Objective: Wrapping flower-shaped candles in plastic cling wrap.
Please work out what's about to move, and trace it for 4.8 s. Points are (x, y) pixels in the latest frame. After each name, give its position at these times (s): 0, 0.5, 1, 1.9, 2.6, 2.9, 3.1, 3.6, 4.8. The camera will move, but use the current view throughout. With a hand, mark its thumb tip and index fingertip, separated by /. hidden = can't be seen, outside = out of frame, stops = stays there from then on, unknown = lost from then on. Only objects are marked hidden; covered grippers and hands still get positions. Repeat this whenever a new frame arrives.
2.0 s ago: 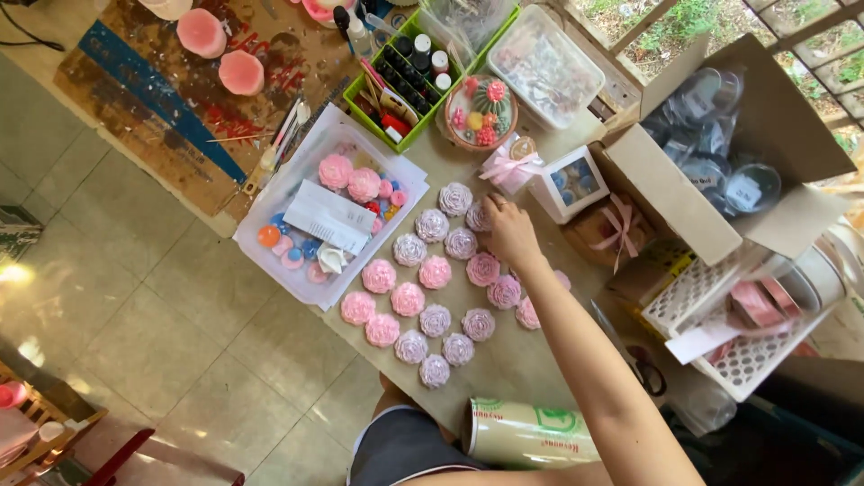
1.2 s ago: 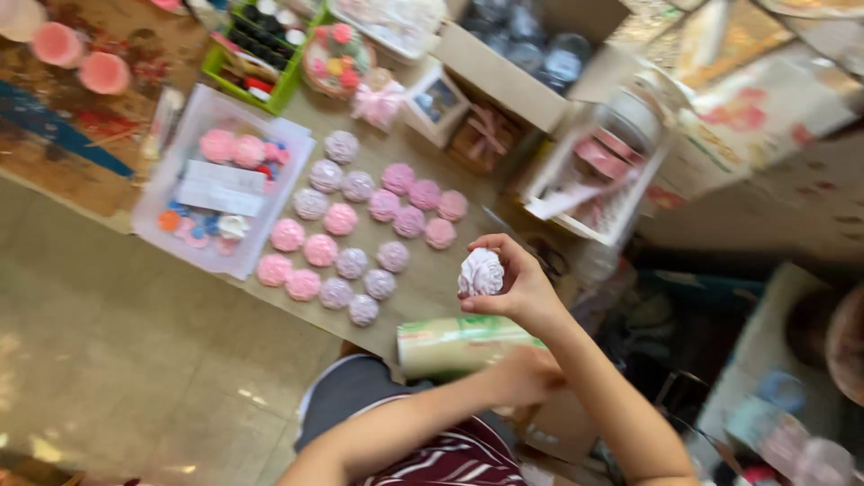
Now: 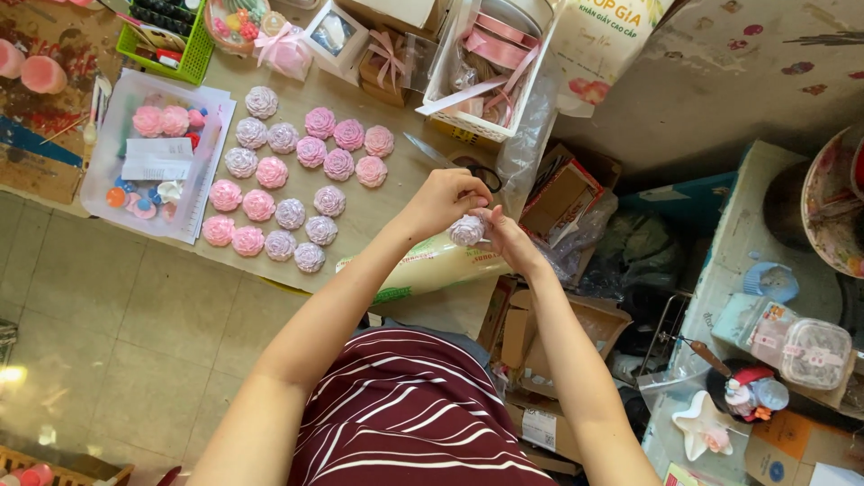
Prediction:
black-handled scissors: (456, 165) (456, 165) (456, 165) (456, 165) (533, 258) (561, 293) (547, 284) (539, 282) (516, 279)
left hand: (483, 202)/(485, 197) (480, 193)/(485, 189) (467, 213)/(467, 209) (469, 248)/(466, 231) (467, 244)/(471, 230) (467, 238)/(472, 228) (468, 239)/(474, 228) (467, 237)/(474, 225) (466, 226)/(473, 214)
right hand: (499, 207)/(465, 213) (498, 214)/(461, 216) (505, 223)/(465, 225) (496, 197)/(485, 214) (524, 270)/(529, 242) (565, 323)/(584, 273) (555, 313)/(567, 263) (548, 308)/(553, 261) (521, 306)/(528, 258)

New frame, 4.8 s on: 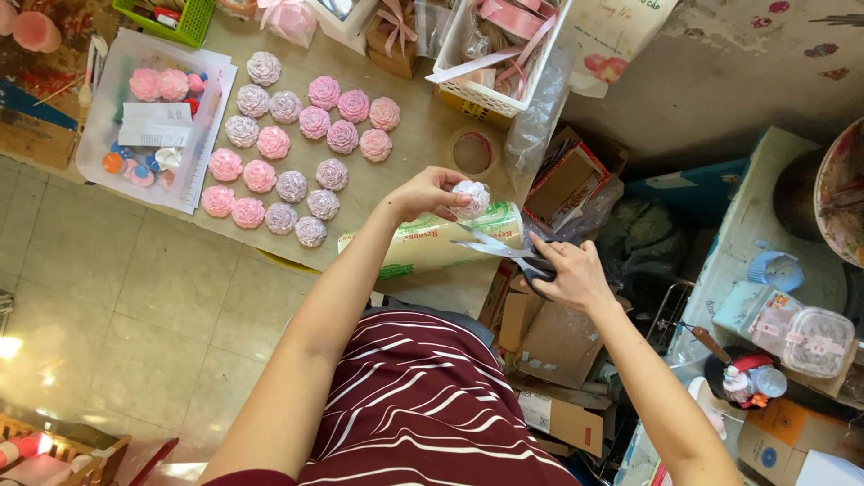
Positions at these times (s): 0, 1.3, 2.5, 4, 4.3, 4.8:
pale lilac flower candle: (470, 200) (398, 172) (322, 205) (349, 255) (337, 285) (281, 345)
black-handled scissors: (518, 255) (456, 153) (369, 177) stops
left hand: (469, 200)/(476, 190) (367, 165)/(397, 166) (316, 215)/(325, 196) (316, 240)/(357, 232) (316, 253)/(358, 264) (263, 313)/(318, 333)
right hand: (523, 283)/(532, 234) (463, 173)/(473, 156) (305, 270)/(327, 263) (395, 258)/(400, 263) (357, 284)/(364, 281) (319, 333)/(341, 319)

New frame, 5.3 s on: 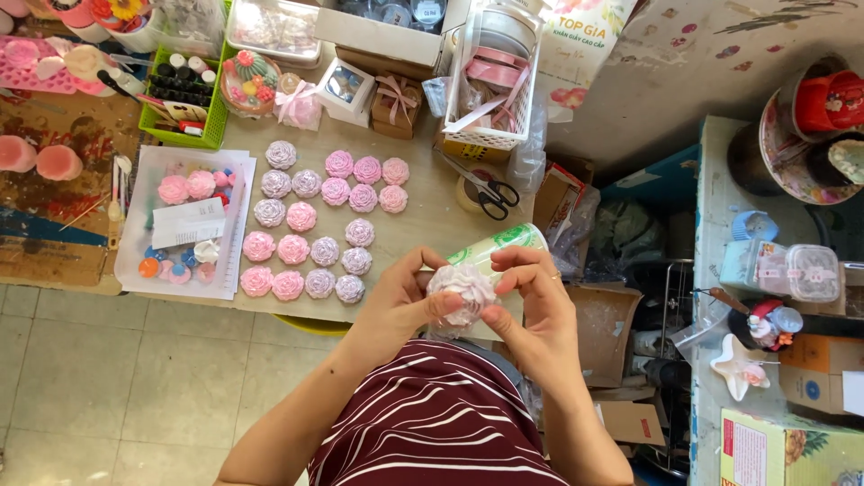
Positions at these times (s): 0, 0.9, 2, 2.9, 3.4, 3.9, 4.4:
pale lilac flower candle: (460, 294) (461, 300) (447, 287) (459, 289) (455, 261) (440, 265) (415, 271)
left hand: (451, 293)/(450, 275) (456, 320)/(462, 290) (441, 287)/(450, 266) (441, 283)/(442, 282) (463, 298)/(454, 250) (453, 291)/(445, 254) (383, 249)/(410, 250)
right hand: (480, 309)/(499, 293) (493, 242)/(491, 253) (449, 275)/(447, 267) (481, 292)/(470, 276) (475, 285)/(476, 267) (452, 277)/(459, 262) (442, 260)/(446, 259)

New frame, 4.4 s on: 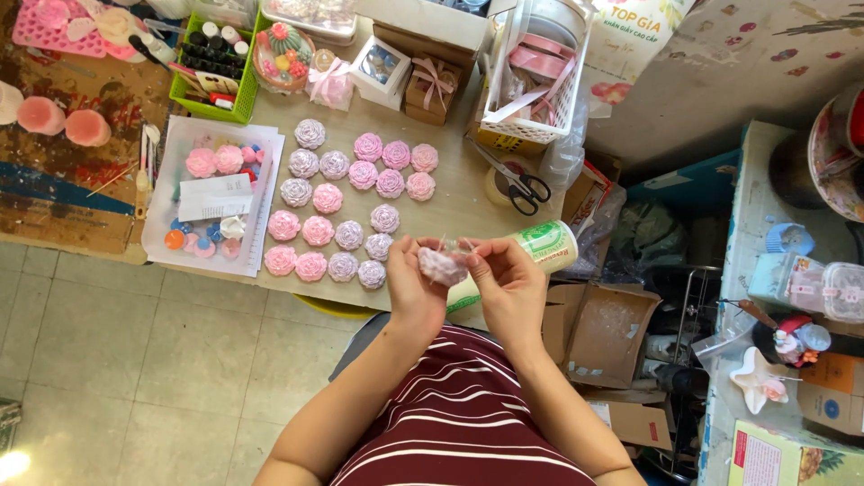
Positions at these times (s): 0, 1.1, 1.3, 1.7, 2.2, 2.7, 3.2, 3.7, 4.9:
pale lilac flower candle: (441, 265) (444, 268) (433, 263) (433, 267) (441, 285) (458, 300) (456, 290) (452, 290) (403, 268)
left hand: (410, 239)/(436, 242) (422, 215)/(435, 257) (411, 211)/(419, 255) (413, 210)/(420, 260) (424, 213)/(432, 274) (454, 236)/(494, 255) (433, 293)/(460, 241) (434, 285)/(452, 272) (375, 213)/(404, 256)
right hand: (472, 256)/(475, 255) (470, 248)/(486, 239) (480, 267)/(493, 254) (441, 301)/(461, 287) (459, 277)/(476, 273) (464, 295)/(494, 269) (457, 324)/(486, 299) (487, 284)/(493, 287) (453, 270)/(453, 262)

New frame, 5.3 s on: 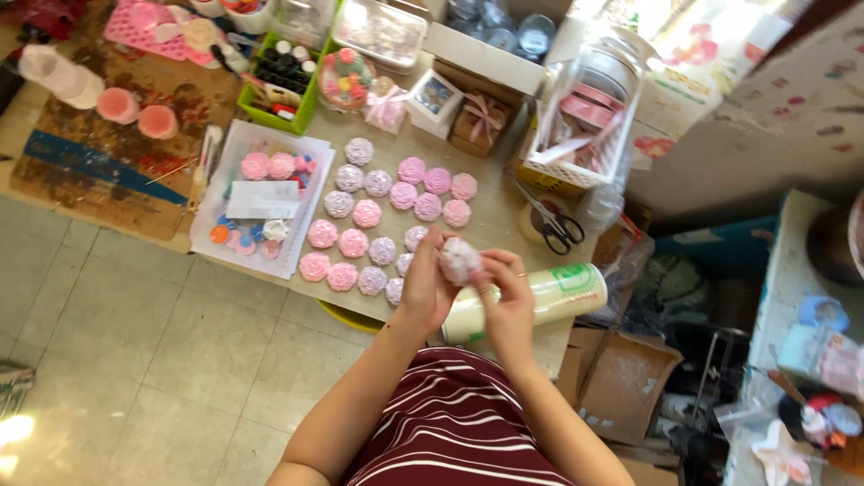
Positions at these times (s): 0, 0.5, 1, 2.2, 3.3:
pale lilac flower candle: (459, 261) (386, 158) (381, 137) (407, 147) (407, 147)
roll of cling wrap: (524, 302) (524, 302) (524, 302) (535, 318) (551, 294)
left hand: (435, 232)/(457, 245) (400, 162)/(388, 157) (405, 163)/(398, 145) (458, 294)/(443, 258) (465, 294)/(459, 245)
right hand: (473, 274)/(474, 264) (535, 295)/(534, 291) (565, 377)/(570, 376) (602, 325)/(596, 337) (509, 293)/(510, 282)

